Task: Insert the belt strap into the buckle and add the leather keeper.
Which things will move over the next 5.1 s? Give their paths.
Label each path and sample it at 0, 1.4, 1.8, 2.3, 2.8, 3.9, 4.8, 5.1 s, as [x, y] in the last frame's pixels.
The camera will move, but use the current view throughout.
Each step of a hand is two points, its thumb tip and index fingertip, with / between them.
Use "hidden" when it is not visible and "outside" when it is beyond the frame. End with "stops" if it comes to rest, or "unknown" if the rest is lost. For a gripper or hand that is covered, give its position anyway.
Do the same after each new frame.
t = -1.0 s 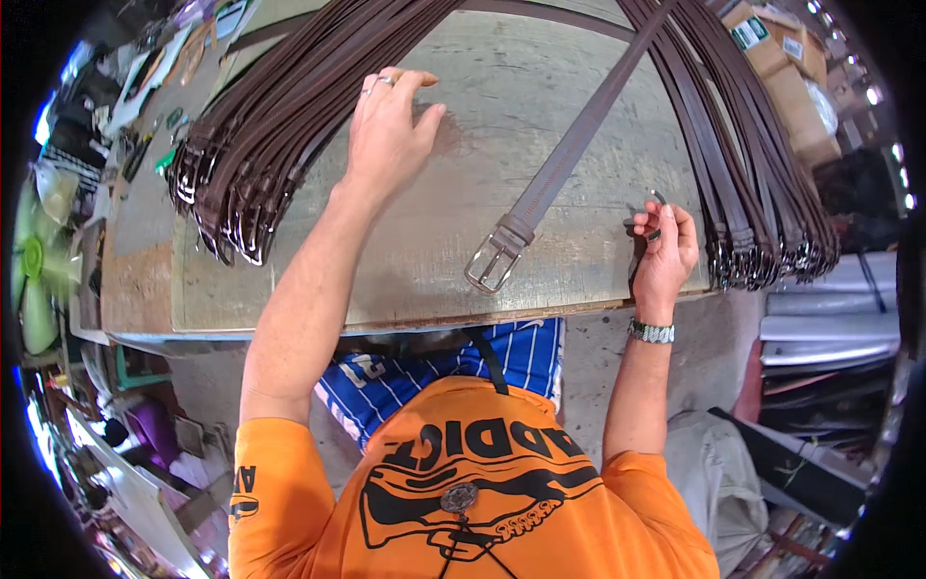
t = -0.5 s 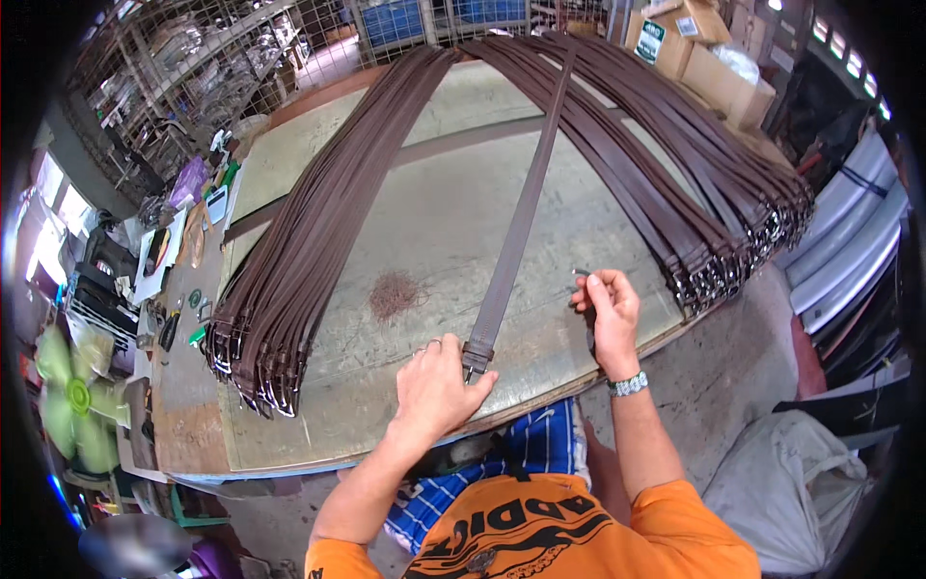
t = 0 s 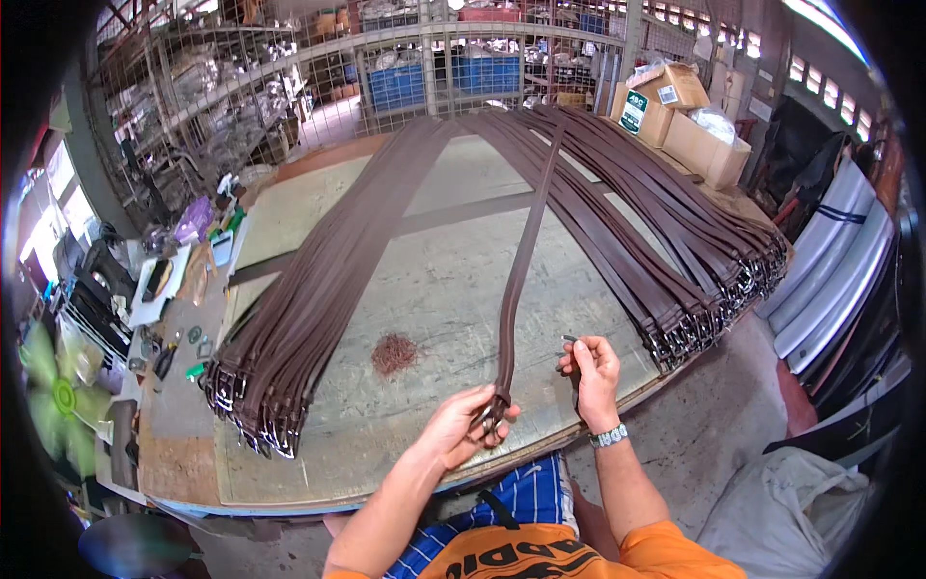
brown leather belt with metal buckle: [521, 261] [494, 342] [496, 334] [492, 335] [500, 333] [502, 324] [508, 314] [509, 322]
small dark thread snips: [573, 353] [582, 347] [582, 342] [581, 344] [498, 408] [495, 414] [498, 407] [569, 358]
left hand: [487, 388]/[502, 397] [471, 434]/[451, 424] [460, 394]/[450, 397] [467, 407]/[451, 407] [465, 401]/[455, 403] [466, 397]/[466, 397] [463, 387]/[459, 389] [399, 338]/[396, 333]
right hand: [579, 342]/[574, 342] [587, 336]/[584, 336] [589, 332]/[585, 333] [584, 344]/[582, 342] [501, 408]/[498, 402] [489, 412]/[486, 406] [501, 402]/[497, 394] [578, 343]/[573, 336]

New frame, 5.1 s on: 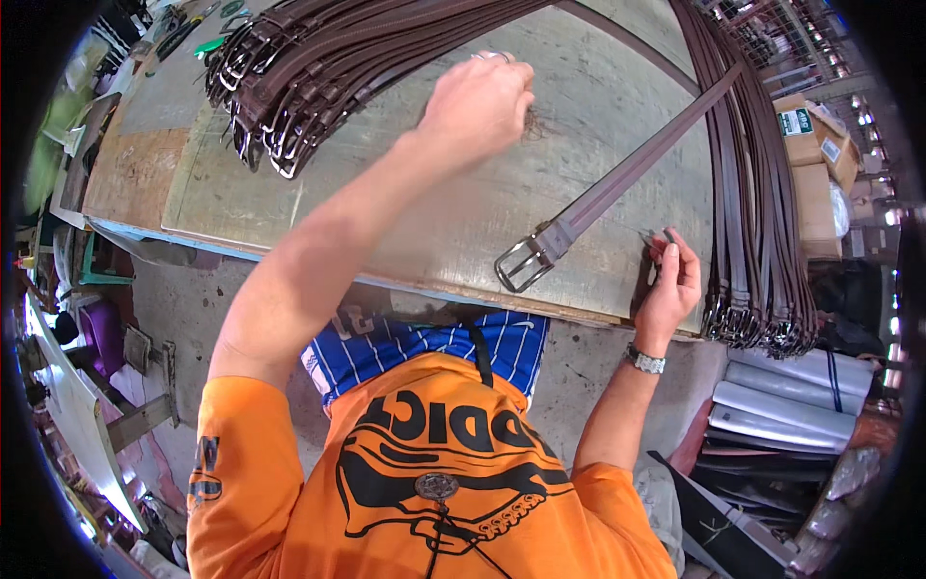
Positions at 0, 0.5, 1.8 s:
small dark thread snips: [658, 252] [660, 245] [597, 267]
left hand: [520, 98]/[517, 91] [565, 243]/[570, 233] [586, 235]/[575, 230]
right hand: [678, 247]/[676, 236] [673, 245]/[670, 236] [596, 267]/[601, 261]

